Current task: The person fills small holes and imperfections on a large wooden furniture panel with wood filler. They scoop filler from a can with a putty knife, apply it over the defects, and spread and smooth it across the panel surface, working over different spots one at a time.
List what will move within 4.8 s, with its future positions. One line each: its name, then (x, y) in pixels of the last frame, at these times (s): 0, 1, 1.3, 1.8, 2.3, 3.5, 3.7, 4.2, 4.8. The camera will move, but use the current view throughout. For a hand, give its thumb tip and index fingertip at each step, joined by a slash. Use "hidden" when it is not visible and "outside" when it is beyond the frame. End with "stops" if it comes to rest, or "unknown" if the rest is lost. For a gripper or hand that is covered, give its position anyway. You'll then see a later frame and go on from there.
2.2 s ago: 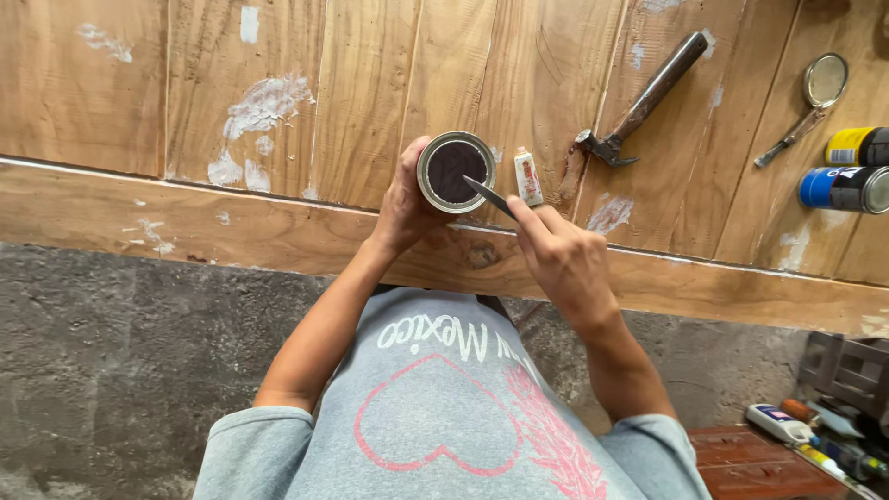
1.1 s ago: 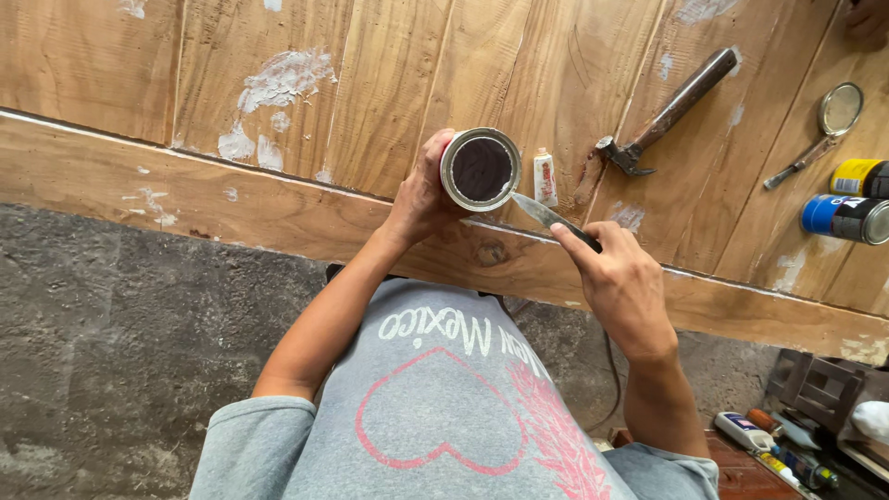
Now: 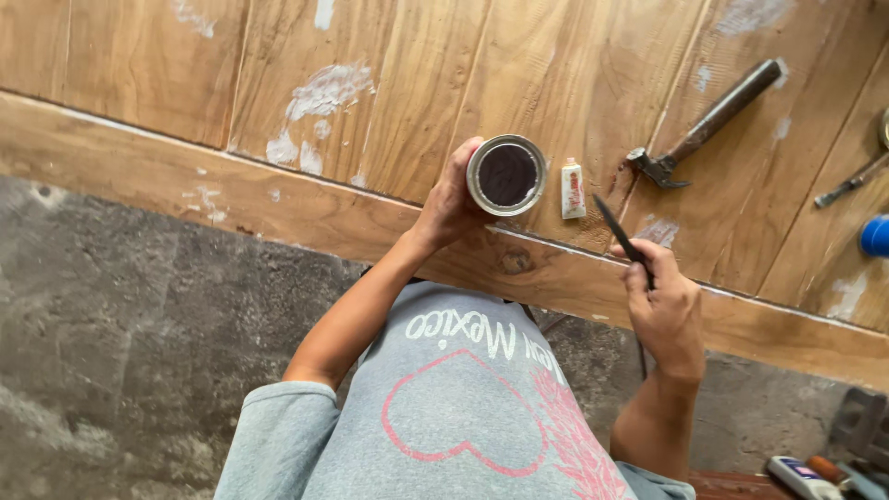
open white can of wood filler: (504, 176) (490, 207) (490, 203) (436, 179) (385, 132) (412, 147) (427, 155) (433, 158) (416, 146)
dark-handled putty knife: (624, 240) (522, 231) (519, 224) (581, 223) (536, 176) (541, 172) (487, 179) (470, 178) (548, 175)
left hand: (504, 205)/(479, 140) (486, 243)/(494, 186) (486, 237)/(492, 179) (455, 216)/(429, 151) (425, 168)/(352, 113) (436, 169)/(374, 123) (441, 175)/(398, 135) (448, 180)/(417, 146) (441, 170)/(373, 125)
right hand: (632, 261)/(633, 243) (530, 239)/(529, 233) (524, 239)/(525, 228) (600, 239)/(605, 215) (547, 192)/(552, 173) (564, 191)/(565, 176) (513, 197)/(514, 186) (474, 187)/(476, 186) (570, 188)/(572, 174)

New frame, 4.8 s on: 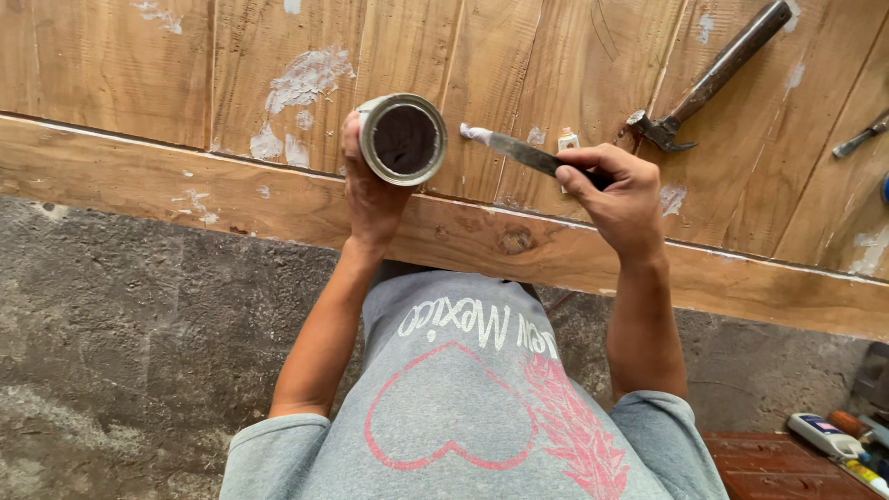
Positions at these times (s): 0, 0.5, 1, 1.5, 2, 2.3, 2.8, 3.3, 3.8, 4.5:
open white can of wood filler: (400, 139) (373, 138) (373, 138) (367, 139) (368, 132) (384, 132) (395, 136) (364, 131) (364, 130) (378, 131)
dark-handled putty knife: (536, 158) (520, 153) (490, 156) (491, 152) (538, 159) (566, 151) (575, 152) (572, 176) (599, 185) (609, 153)
left hand: (429, 162)/(353, 121) (420, 172)/(333, 127) (420, 172)/(333, 127) (410, 179)/(353, 133) (410, 171)/(317, 117) (419, 170)/(346, 105) (420, 173)/(360, 106) (398, 167)/(347, 113) (396, 180)/(349, 155) (392, 175)/(317, 119)
right hand: (560, 170)/(562, 155) (534, 163)/(536, 151) (510, 178)/(506, 163) (515, 188)/(501, 161) (546, 192)/(548, 166) (573, 191)/(588, 162) (582, 188)/(602, 154) (567, 197)/(595, 169) (597, 206)/(624, 177) (612, 171)/(630, 147)

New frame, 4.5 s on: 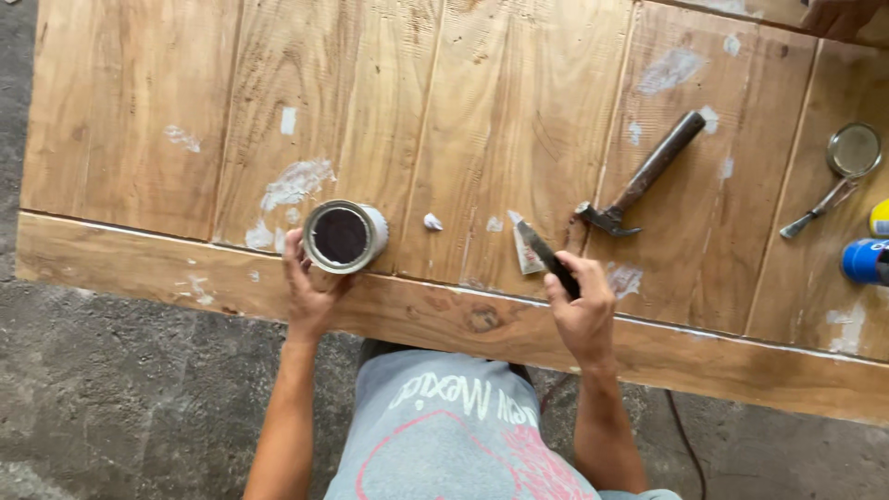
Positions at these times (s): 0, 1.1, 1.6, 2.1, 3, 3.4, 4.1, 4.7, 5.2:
open white can of wood filler: (346, 236) (359, 234) (362, 238) (338, 232) (335, 236) (345, 235) (363, 246) (349, 237) (345, 236)
dark-handled putty knife: (545, 256) (387, 240) (391, 251) (473, 257) (452, 255) (484, 262) (393, 254) (450, 271) (460, 251)
left hand: (358, 274)/(292, 228) (376, 275)/(347, 205) (378, 277)/(354, 210) (357, 268)/(309, 195) (360, 275)/(301, 200) (365, 270)/(316, 200) (379, 281)/(362, 222) (367, 271)/(327, 203) (365, 270)/(314, 203)
right hand: (549, 272)/(562, 251) (402, 257)/(399, 232) (402, 261)/(396, 242) (482, 274)/(488, 253) (468, 285)/(462, 259) (494, 295)/(486, 268) (397, 269)/(401, 262) (466, 288)/(467, 266) (469, 266)/(472, 248)

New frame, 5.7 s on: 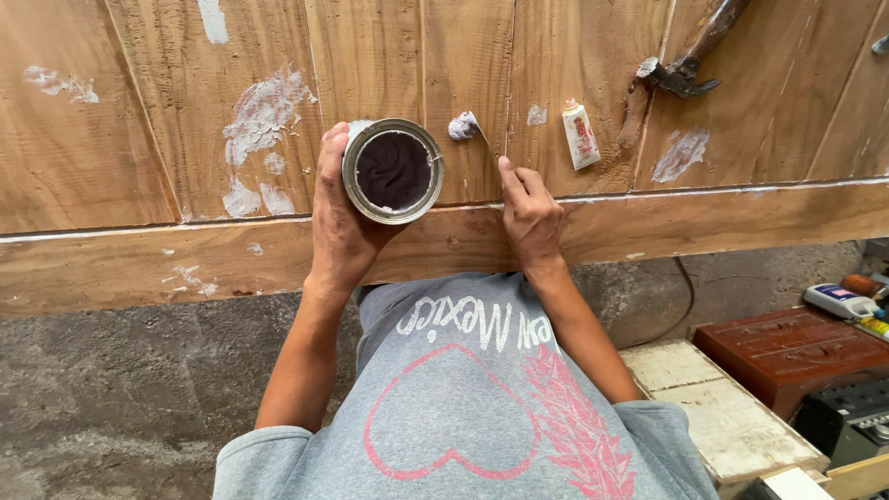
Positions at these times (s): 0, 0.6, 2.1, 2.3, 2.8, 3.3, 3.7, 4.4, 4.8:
open white can of wood filler: (390, 171) (389, 167) (400, 165) (404, 167) (397, 166) (396, 171) (394, 171) (401, 172) (411, 177)
dark-handled putty knife: (490, 150) (575, 145) (442, 169) (443, 171) (505, 179) (532, 147) (505, 138) (542, 172) (449, 185)
left hand: (419, 203)/(343, 137) (400, 177)/(366, 142) (428, 201)/(374, 133) (430, 201)/(381, 136) (425, 202)/(359, 136) (422, 200)/(344, 143) (424, 200)/(345, 144) (429, 202)/(355, 145) (440, 206)/(392, 155)
right hand: (506, 183)/(502, 157) (597, 182)/(592, 153) (468, 180)/(455, 157) (460, 176)/(449, 156) (529, 192)/(526, 165) (546, 163)/(551, 135) (528, 161)/(521, 140) (576, 193)/(568, 176) (473, 202)/(471, 194)

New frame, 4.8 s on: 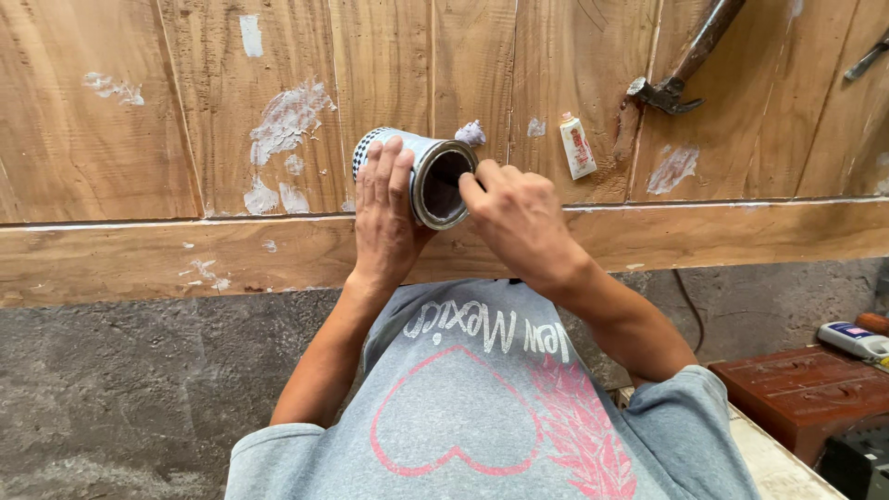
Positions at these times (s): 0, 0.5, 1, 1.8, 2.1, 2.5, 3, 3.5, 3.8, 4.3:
open white can of wood filler: (420, 176) (415, 175) (396, 173) (392, 173) (387, 166) (394, 147) (386, 157) (389, 176) (391, 163) (392, 186)
dark-handled putty knife: (456, 182) (494, 193) (541, 159) (500, 162) (510, 167) (525, 153) (551, 176) (597, 186) (598, 156) (491, 185)
left hand: (446, 208)/(402, 152) (443, 204)/(388, 147) (427, 201)/(349, 142) (425, 202)/(343, 147) (310, 160)/(364, 144) (416, 190)/(328, 149) (432, 189)/(334, 172) (446, 200)/(335, 196) (435, 192)/(339, 186) (322, 242)/(321, 244)
right hand: (478, 198)/(476, 191) (521, 199)/(510, 180) (557, 172)/(562, 155) (506, 200)/(506, 179) (514, 195)/(514, 166) (525, 169)/(530, 144) (547, 194)/(560, 168) (592, 203)/(602, 179) (598, 180)/(599, 150) (521, 205)/(516, 190)

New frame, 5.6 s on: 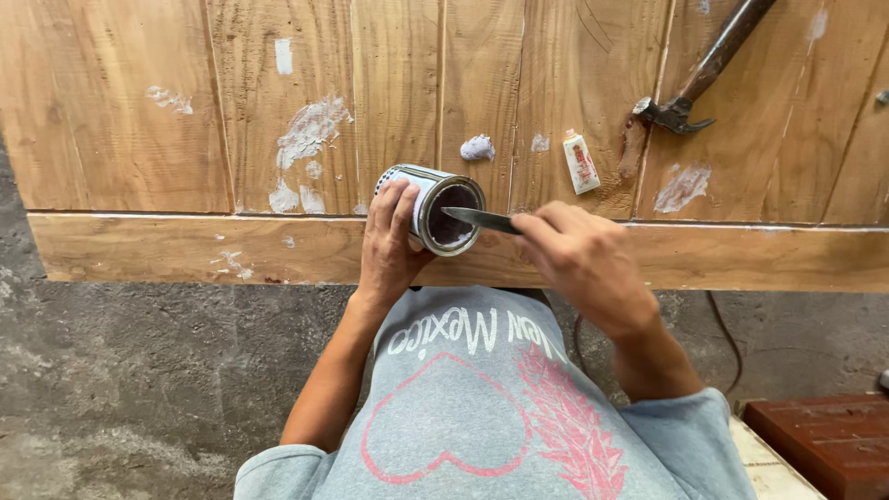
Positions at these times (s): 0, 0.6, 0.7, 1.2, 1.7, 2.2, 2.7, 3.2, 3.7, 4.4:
open white can of wood filler: (432, 210) (435, 212) (426, 211) (437, 212) (433, 210) (401, 216) (397, 217) (398, 215) (677, 232) (816, 170)
dark-handled putty knife: (493, 222) (467, 222) (482, 227) (475, 223) (480, 228) (549, 181) (512, 168) (533, 204) (827, 297) outside
left hand: (442, 241)/(414, 186) (444, 244)/(415, 192) (441, 244)/(398, 190) (444, 244)/(423, 192) (441, 244)/(407, 188) (427, 245)/(368, 193) (424, 246)/(363, 196) (425, 247)/(371, 199) (663, 274)/(678, 191) (595, 166)/(568, 159)
right hand: (520, 247)/(521, 223) (483, 239)/(485, 229) (502, 244)/(505, 225) (493, 234)/(488, 228) (496, 242)/(494, 222) (562, 197)/(569, 176) (526, 197)/(521, 182) (543, 232)/(533, 209) (792, 312)/(816, 305) (884, 288)/(886, 281)

